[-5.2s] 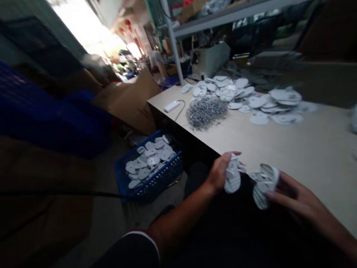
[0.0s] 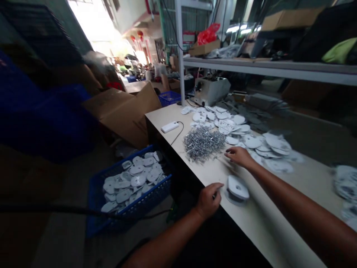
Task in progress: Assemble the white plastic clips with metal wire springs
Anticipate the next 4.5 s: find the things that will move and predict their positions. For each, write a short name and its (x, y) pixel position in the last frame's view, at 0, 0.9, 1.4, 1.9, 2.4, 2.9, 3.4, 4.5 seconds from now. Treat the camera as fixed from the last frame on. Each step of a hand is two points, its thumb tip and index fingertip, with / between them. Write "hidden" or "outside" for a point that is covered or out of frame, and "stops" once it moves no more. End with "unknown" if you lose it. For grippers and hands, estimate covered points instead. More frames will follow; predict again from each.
metal wire spring: hidden (232, 145) (233, 145) (238, 146) (254, 157) (240, 211) (239, 212) (239, 207)
left hand: (219, 193)/(225, 185) (218, 193)/(225, 188) (218, 191)/(225, 189) (218, 191)/(225, 189) (221, 190)/(226, 189) (239, 209)/(239, 218) (233, 205)/(233, 212) (237, 202)/(235, 211)
right hand: (220, 151)/(222, 153) (232, 142)/(232, 146) (234, 142)/(236, 146) (240, 146)/(242, 150) (255, 155)/(257, 160) (233, 222)/(233, 228) (243, 217)/(242, 213) (244, 209)/(242, 208)

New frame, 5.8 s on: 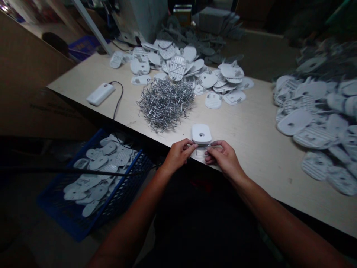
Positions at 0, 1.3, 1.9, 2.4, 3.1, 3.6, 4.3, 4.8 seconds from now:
white plastic clip half with hole: (201, 133) (207, 143) (208, 143) (208, 143) (208, 143) (210, 142) (201, 146) (125, 146)
ribbed white plastic clip half: (201, 144) (207, 156) (208, 156) (208, 155) (207, 154) (209, 154) (199, 152) (120, 155)
metal wire spring: (201, 151) (207, 157) hidden hidden hidden hidden hidden hidden
left hand: (198, 146)/(196, 148) (198, 153)/(203, 146) (200, 154)/(204, 146) (201, 152)/(204, 146) (191, 159)/(193, 158) (175, 185)/(173, 189) (192, 162)/(193, 151) (105, 165)/(130, 149)
right hand: (206, 148)/(211, 145) (217, 158)/(216, 144) (217, 151)/(214, 143) (216, 148)/(213, 143) (218, 149)/(215, 142) (218, 149)/(216, 143) (211, 153)/(207, 150) unknown

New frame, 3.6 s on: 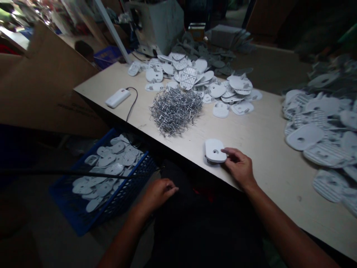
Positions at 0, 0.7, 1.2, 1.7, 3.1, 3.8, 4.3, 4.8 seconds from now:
white plastic clip half with hole: (215, 150) (204, 154) (129, 149) hidden hidden hidden hidden hidden
ribbed white plastic clip half: (214, 162) (203, 160) (125, 156) hidden hidden hidden hidden hidden
tangled bunch of wire springs: (176, 111) (176, 111) (176, 111) (176, 111) (182, 116) (182, 116) (185, 117) (223, 107)
left hand: (178, 189)/(176, 194) (197, 168)/(198, 158) (116, 164)/(140, 151) (169, 165)/(180, 164) (168, 190)/(171, 181) (169, 150)/(175, 149) (168, 122)/(174, 122) (210, 100)/(205, 100)
right hand: (223, 157)/(221, 151) (216, 161)/(213, 158) unknown

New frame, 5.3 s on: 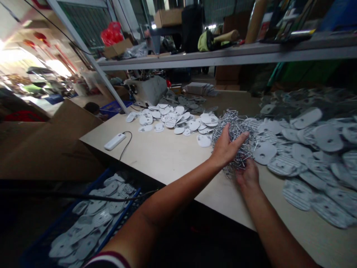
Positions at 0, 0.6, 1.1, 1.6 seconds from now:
tangled bunch of wire springs: (234, 141) (237, 157) (227, 151) (242, 146)
left hand: (248, 132)/(232, 122) (198, 155)/(193, 149) (192, 163)/(192, 161) (192, 164)/(192, 163)
right hand: (242, 153)/(242, 152) (253, 180)/(253, 178) (231, 154)/(235, 143) (264, 146)/(266, 143)

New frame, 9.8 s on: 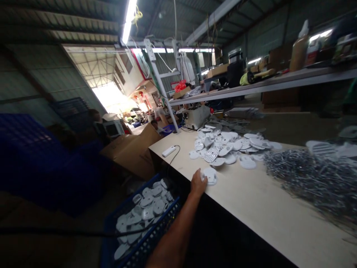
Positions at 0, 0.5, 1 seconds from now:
white plastic clip half: (209, 176) (213, 182) (266, 240)
left hand: (205, 177)/(201, 169) (205, 177)/(207, 177) (255, 222)/(257, 215)

